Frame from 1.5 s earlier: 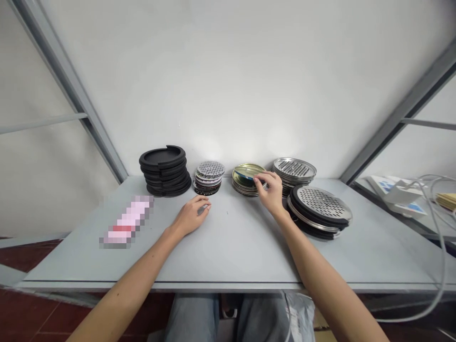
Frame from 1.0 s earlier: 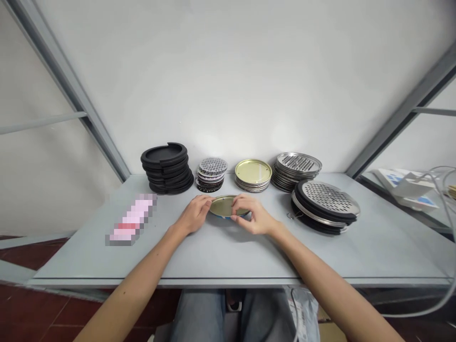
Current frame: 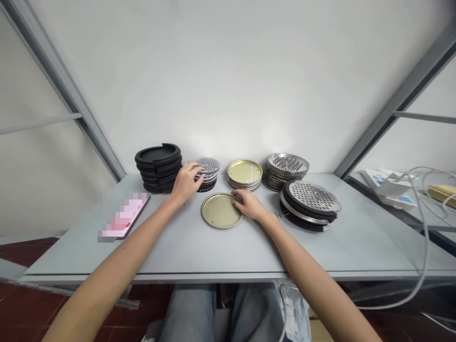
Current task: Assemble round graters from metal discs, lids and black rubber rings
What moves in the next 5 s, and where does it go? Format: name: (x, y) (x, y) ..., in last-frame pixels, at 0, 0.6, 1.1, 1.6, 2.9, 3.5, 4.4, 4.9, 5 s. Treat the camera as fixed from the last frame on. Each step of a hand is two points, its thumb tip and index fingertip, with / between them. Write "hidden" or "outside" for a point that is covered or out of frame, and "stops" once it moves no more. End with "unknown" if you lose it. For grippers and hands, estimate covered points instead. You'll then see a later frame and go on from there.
perforated silver grater disc: (207, 165) (207, 165) (206, 165) (205, 165) (226, 194) (222, 203) (219, 210) stops
left hand: (203, 175)/(205, 171) (204, 172)/(206, 171) (204, 173)/(204, 173) (200, 169)/(200, 171) (206, 205)/(209, 199) (211, 217)/(210, 195) (210, 222)/(210, 200) stops
right hand: (234, 202)/(230, 195) (234, 201)/(231, 197) (235, 197)/(230, 190) (236, 197)/(229, 190) (240, 186)/(238, 180) (233, 192)/(230, 190) (235, 202)/(223, 200) (235, 202)/(228, 202) (232, 202)/(227, 202)

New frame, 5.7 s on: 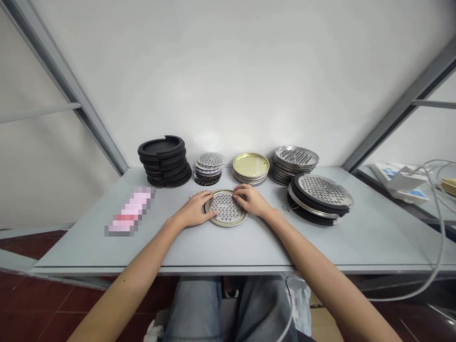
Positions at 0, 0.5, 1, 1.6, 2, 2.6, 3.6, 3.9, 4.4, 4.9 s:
left hand: (217, 212)/(216, 195) (217, 212)/(217, 197) (218, 211)/(218, 197) (186, 184)/(175, 175) (172, 183)/(162, 180) (202, 191)/(199, 189) (218, 228)/(215, 199) (216, 231)/(216, 200) (215, 234)/(218, 201) (219, 232)/(219, 200)
right hand: (234, 196)/(231, 198) (236, 194)/(234, 199) (236, 197)/(234, 199) (236, 197)/(234, 199) (236, 197)/(234, 199) (236, 196)/(235, 199) (234, 196)/(238, 205) (234, 195)/(237, 202) (233, 200)/(226, 196) (230, 201)/(224, 197)

